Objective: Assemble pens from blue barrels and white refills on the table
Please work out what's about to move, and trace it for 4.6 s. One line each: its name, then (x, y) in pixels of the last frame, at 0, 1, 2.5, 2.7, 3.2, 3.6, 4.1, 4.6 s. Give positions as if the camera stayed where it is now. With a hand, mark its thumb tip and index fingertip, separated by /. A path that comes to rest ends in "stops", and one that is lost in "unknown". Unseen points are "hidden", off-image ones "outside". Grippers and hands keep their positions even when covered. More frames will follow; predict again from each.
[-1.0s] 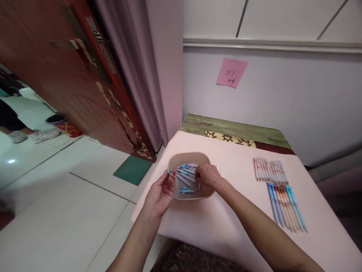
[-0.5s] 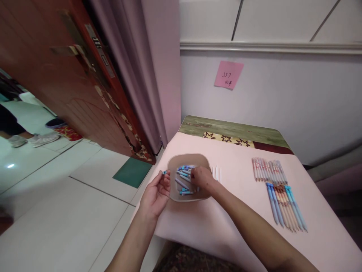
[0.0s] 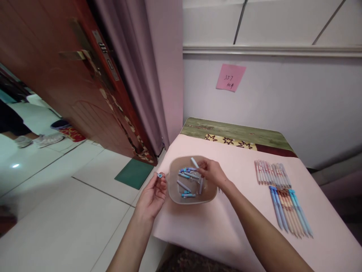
light blue patterned pen top section: (161, 175) (207, 187) (192, 179) (193, 179) (189, 178) (171, 175) (170, 177) (180, 178)
white pen refill: hidden hidden (215, 181) (215, 182) (197, 183) (177, 177) (177, 180) (187, 184)
left hand: (158, 175)/(162, 174) (201, 181)/(204, 179) (185, 177)/(186, 174) (186, 178)/(187, 174) (183, 177)/(184, 174) (165, 174)/(166, 172) (165, 176)/(166, 174) (175, 177)/(176, 176)
right hand: (198, 170)/(198, 169) (217, 187)/(211, 180) (212, 185)/(212, 180) (212, 187)/(212, 181) (209, 185)/(207, 175) (209, 173)/(206, 174) (198, 171)/(196, 172) (195, 167)/(194, 168)

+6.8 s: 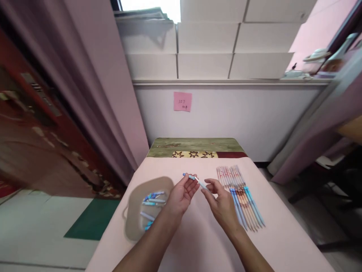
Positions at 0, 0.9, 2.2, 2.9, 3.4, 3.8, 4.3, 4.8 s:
light blue patterned pen top section: (189, 176) (209, 171) (202, 177) (199, 183) (202, 181) (205, 179) (201, 183) (205, 185)
light blue pen barrel: (204, 187) (228, 186) (212, 189) (206, 195) (208, 196) (211, 194) (209, 196) (213, 196)
small blue pen cap: hidden hidden hidden hidden hidden hidden (188, 173) (199, 175)
left hand: (189, 176)/(190, 176) (212, 171)/(210, 172) (207, 178)/(205, 179) (183, 186)/(182, 183) unknown
right hand: (205, 189)/(204, 184) (225, 186)/(226, 184) (218, 188)/(214, 200) (207, 198)/(204, 201) (209, 196)/(204, 197) (213, 194)/(208, 195) (212, 198)/(207, 196) (215, 200)/(210, 198)

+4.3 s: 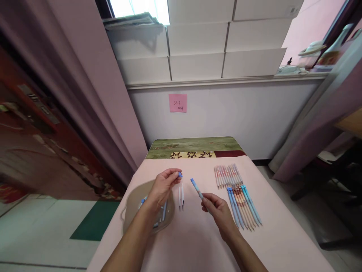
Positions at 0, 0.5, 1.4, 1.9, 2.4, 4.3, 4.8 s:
light blue patterned pen top section: (194, 184) (197, 186) (221, 192) (231, 195) (230, 195) (224, 200) (224, 200)
light blue pen barrel: (201, 196) (205, 198) (224, 206) (234, 206) (232, 204) (228, 219) (228, 219)
small blue pen cap: (180, 175) (191, 177) (219, 186) (229, 189) (229, 189) (222, 193) (222, 193)
periwinkle blue pen barrel: hidden hidden hidden hidden hidden (187, 207) (199, 212)
left hand: (179, 173)/(180, 171) (191, 172)/(191, 172) (215, 185)/(213, 185) (214, 214)/(211, 215) (191, 231)/(194, 221) (161, 202)/(163, 205) unknown
right hand: (204, 199)/(200, 196) (207, 201)/(203, 198) (223, 214)/(223, 216) (234, 213)/(233, 213) (233, 209)/(234, 210) (188, 198)/(185, 206) (196, 200)/(193, 206)

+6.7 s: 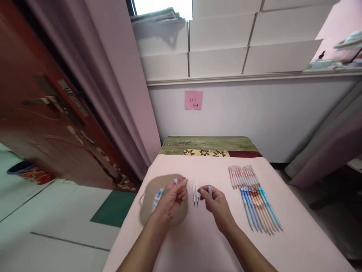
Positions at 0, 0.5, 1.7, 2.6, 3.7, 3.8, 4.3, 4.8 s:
periwinkle blue pen barrel: (210, 192) (216, 187) (202, 187) (201, 189) (211, 214) (211, 212) (213, 201) (207, 194)
blue patterned pen top section: (176, 181) (190, 180) (180, 191) (174, 194) (184, 192) (185, 192) (189, 193) (192, 193)
left hand: (186, 180)/(183, 184) (198, 179)/(198, 183) (192, 188)/(189, 192) (183, 193)/(179, 191) (183, 187)/(184, 186) (184, 187)/(185, 186) (191, 191)/(190, 190) (195, 196)/(197, 194)
right hand: (201, 190)/(200, 194) (205, 187)/(205, 180) (192, 184)/(194, 187) (191, 189)/(191, 189) (211, 216)/(213, 217) (213, 218)/(213, 217) (209, 202)/(209, 207) (197, 192)/(194, 191)

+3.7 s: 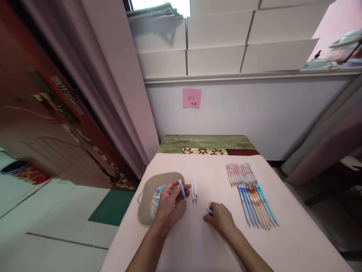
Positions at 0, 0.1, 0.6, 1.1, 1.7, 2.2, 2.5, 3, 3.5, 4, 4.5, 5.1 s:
periwinkle blue pen barrel: (209, 211) (209, 209) (210, 198) (205, 191) (206, 190) (197, 188) (204, 185) (212, 194) (208, 196) (202, 197) (208, 196) (215, 194)
blue patterned pen top section: (182, 190) (183, 190) (187, 191) (190, 191) (170, 187) (174, 186) (177, 184) (180, 186) (180, 187) (181, 187) (172, 182) (173, 182)
white pen refill: (196, 188) (196, 188) (196, 188) (196, 188) (196, 188) (194, 186) (198, 184) (193, 188) (192, 191) (190, 192) (188, 186) (189, 185)
left hand: (181, 184)/(182, 184) (182, 184)/(183, 184) (189, 189)/(188, 188) (193, 194)/(195, 191) (170, 185)/(170, 183) (174, 188)/(174, 184) (176, 186)/(177, 184) (182, 185)/(183, 185) (186, 187)/(187, 187) (187, 189)/(188, 189) (174, 183)/(176, 182) (175, 183)/(176, 182)
right hand: (209, 213)/(211, 214) (211, 215)/(211, 214) (207, 199)/(207, 204) (195, 189)/(192, 188) (202, 190)/(203, 194) (197, 192)/(198, 193) (200, 187)/(200, 191) (203, 194)/(202, 195) (202, 196)/(202, 197) (199, 196)/(199, 196) (207, 196)/(206, 198) (213, 187)/(214, 190)

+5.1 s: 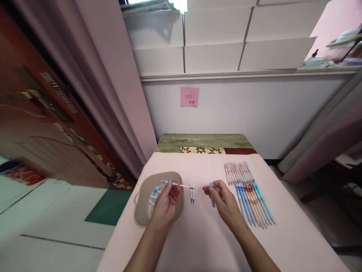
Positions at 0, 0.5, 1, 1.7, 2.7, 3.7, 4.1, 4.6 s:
periwinkle blue pen barrel: (212, 194) (210, 187) (208, 189) (204, 193) (202, 198) (197, 206) (196, 216) (206, 217)
blue patterned pen top section: (169, 182) (170, 181) (172, 181) (175, 182) (183, 186) (186, 191) (187, 197) (204, 196)
left hand: (171, 183)/(172, 182) (172, 182)/(174, 181) (174, 182)/(175, 181) (178, 182)/(179, 182) (188, 185)/(190, 187) (193, 194)/(194, 197) (190, 199)/(191, 200) unknown
right hand: (210, 187)/(211, 191) (214, 189)/(216, 186) (211, 190)/(212, 188) (205, 196)/(207, 194) (202, 199)/(204, 198) (198, 212)/(200, 218) (200, 217)/(195, 222) (208, 215)/(204, 214)

